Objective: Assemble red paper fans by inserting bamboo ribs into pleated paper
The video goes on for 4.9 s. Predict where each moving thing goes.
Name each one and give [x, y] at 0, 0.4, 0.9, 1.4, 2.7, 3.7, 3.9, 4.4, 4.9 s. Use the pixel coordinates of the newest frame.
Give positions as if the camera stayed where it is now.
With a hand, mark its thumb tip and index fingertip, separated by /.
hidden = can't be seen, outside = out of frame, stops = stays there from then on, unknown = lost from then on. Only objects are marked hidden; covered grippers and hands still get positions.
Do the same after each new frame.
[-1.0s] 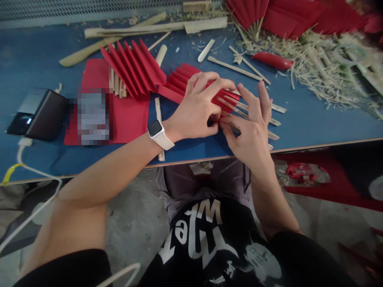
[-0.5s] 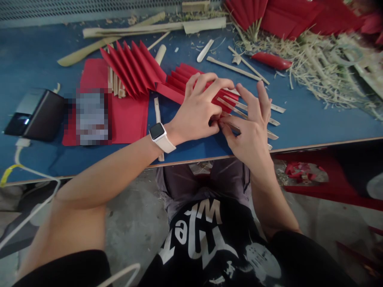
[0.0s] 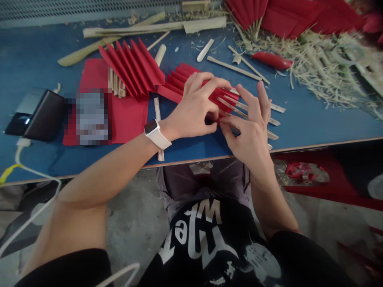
left hand: [213, 122]/[211, 127] [212, 120]/[212, 128] [215, 119]/[214, 128] [220, 113]/[215, 125] [219, 114]/[215, 128] [217, 116]/[213, 126] [218, 116]/[215, 126] [215, 119]/[214, 127] [215, 118]/[215, 127]

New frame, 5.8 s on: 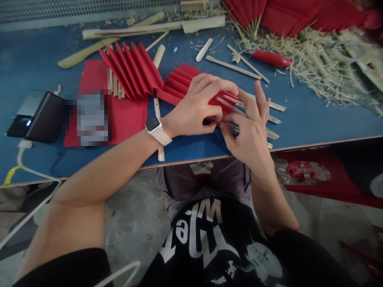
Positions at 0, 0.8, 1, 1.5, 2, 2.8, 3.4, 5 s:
plain bamboo strip: [233, 68] [233, 68] [233, 68] [233, 68] [233, 68] [233, 68] [233, 68] [225, 56]
left hand: [214, 118]/[215, 125] [215, 114]/[223, 121] [214, 116]/[218, 123] [215, 120]/[215, 128] [215, 117]/[215, 127] [213, 121]/[210, 126] [198, 115]/[195, 116] [163, 109]/[136, 107]
right hand: [222, 126]/[215, 124] [220, 126]/[214, 123] [221, 125]/[214, 122] [222, 125]/[216, 125] [222, 124]/[215, 124] [222, 125]/[215, 124] [222, 125]/[213, 125] [238, 64]/[236, 68]

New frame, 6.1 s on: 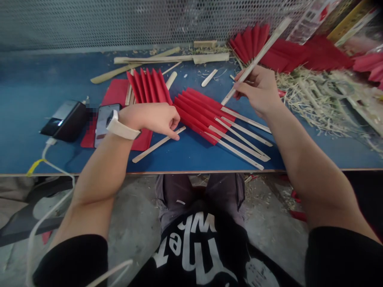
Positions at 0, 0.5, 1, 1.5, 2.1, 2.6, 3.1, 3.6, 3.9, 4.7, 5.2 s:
flat bamboo rib with hole: [160, 143] [159, 143] [175, 135] [180, 133] [189, 116] [222, 120] [227, 149] [224, 153] [229, 156] [233, 156] [227, 153]
plain bamboo strip: [256, 61] [247, 77] [243, 78] [267, 60] [233, 94] stops
left hand: [179, 139]/[169, 133] [178, 139]/[171, 137] [192, 129]/[185, 125] [195, 124]/[198, 115] [207, 104]/[203, 96] [214, 132]/[212, 128] [213, 136]/[211, 139] [201, 126]/[204, 127] [205, 139]/[211, 138] [210, 140]/[209, 138] [209, 133]/[207, 135]
right hand: [222, 87]/[233, 80] [239, 79]/[238, 77] [233, 82]/[237, 76] [257, 54]/[258, 59] [228, 77]/[238, 72] [222, 115]/[229, 122] [239, 166]/[243, 160] [234, 159]/[227, 158] [232, 155]/[228, 156] [251, 169]/[266, 168] [254, 170]/[270, 174]

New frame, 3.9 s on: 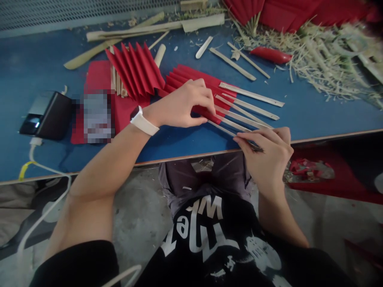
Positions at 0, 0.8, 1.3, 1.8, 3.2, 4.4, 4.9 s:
left hand: [207, 120]/[213, 118] [212, 120]/[210, 119] [211, 112]/[208, 116] [211, 111]/[208, 116] [212, 117]/[209, 118] [210, 114]/[208, 118] [206, 114]/[207, 118]
right hand: [237, 134]/[233, 134] [259, 145]/[274, 141] [264, 145]/[280, 147] [264, 142]/[278, 146] [262, 142]/[276, 143] [216, 116]/[211, 119] [236, 91]/[233, 85]

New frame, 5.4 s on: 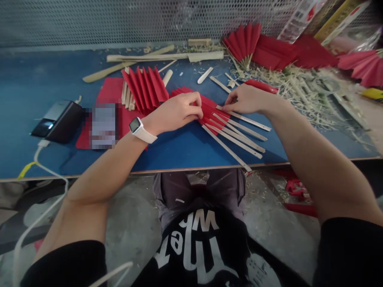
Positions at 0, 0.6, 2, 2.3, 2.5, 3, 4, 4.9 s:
red pleated paper with bamboo ribs: [213, 117] [215, 117] [218, 119] [218, 119] [218, 119] [220, 119] [234, 123] [234, 123]
red pleated paper sheet: [145, 88] [145, 88] [145, 88] [145, 88] [145, 88] [145, 88] [186, 62] [223, 95]
left hand: [198, 114]/[199, 120] [189, 109]/[199, 99] [191, 184]/[191, 175] [183, 186]/[186, 188] [190, 192]/[193, 190] unknown
right hand: [220, 109]/[226, 112] [224, 114]/[228, 113] [221, 116]/[230, 104] [219, 114]/[224, 104] [227, 114]/[230, 104] [232, 120]/[229, 106] [220, 85]/[230, 86] [237, 107]/[232, 94]

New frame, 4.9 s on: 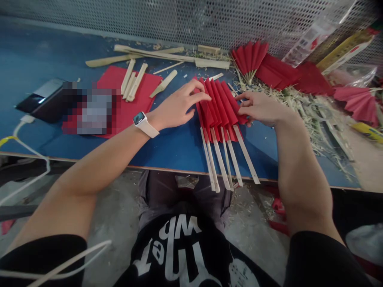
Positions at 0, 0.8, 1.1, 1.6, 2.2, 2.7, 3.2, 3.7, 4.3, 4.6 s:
red pleated paper sheet: [220, 104] [233, 81] [227, 87] [223, 96] [218, 87] [233, 94] [222, 109] stops
left hand: [193, 111]/[208, 101] [212, 119]/[216, 84] [214, 114]/[220, 96] [195, 107]/[209, 100] [196, 101]/[215, 95] [202, 103]/[221, 90] [198, 118]/[206, 119] [198, 126]/[206, 123] [198, 127]/[205, 129] [203, 116]/[210, 117]
right hand: [233, 117]/[230, 104] [242, 96]/[243, 76] [235, 97]/[236, 77] [241, 108]/[244, 89] [217, 92]/[228, 105] [227, 89]/[233, 82] [215, 102]/[225, 92] stops

